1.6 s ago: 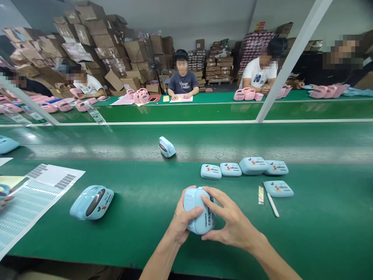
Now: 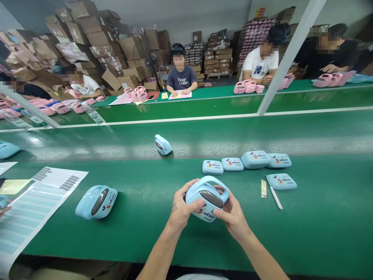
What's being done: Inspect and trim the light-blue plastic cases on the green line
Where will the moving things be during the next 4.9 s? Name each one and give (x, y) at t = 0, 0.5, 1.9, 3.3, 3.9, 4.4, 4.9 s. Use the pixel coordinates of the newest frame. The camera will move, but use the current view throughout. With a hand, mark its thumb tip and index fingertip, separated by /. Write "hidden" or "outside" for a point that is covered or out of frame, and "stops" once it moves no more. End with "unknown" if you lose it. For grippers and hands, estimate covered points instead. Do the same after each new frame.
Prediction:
light-blue Mickey case with handle: (206, 200) (204, 198) (199, 190) (200, 188) (200, 191) stops
left hand: (205, 201)/(199, 182) (193, 189)/(198, 187) (211, 198)/(194, 180) (183, 176)/(195, 176) (183, 179)/(197, 182) (183, 180)/(194, 184) unknown
right hand: (214, 210)/(214, 189) (205, 206)/(211, 184) (212, 186)/(208, 182) (199, 201)/(206, 176) (214, 182)/(203, 180) (217, 178)/(201, 180) (204, 203)/(206, 178)

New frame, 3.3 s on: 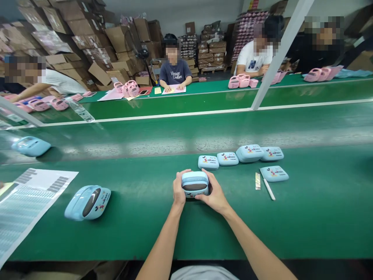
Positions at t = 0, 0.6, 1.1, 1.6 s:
left hand: (178, 173)/(190, 172) (178, 176)/(192, 178) (178, 177)/(189, 180) unknown
right hand: (195, 197)/(202, 172) (210, 178)/(198, 176) (213, 174)/(197, 176) (200, 199)/(201, 174)

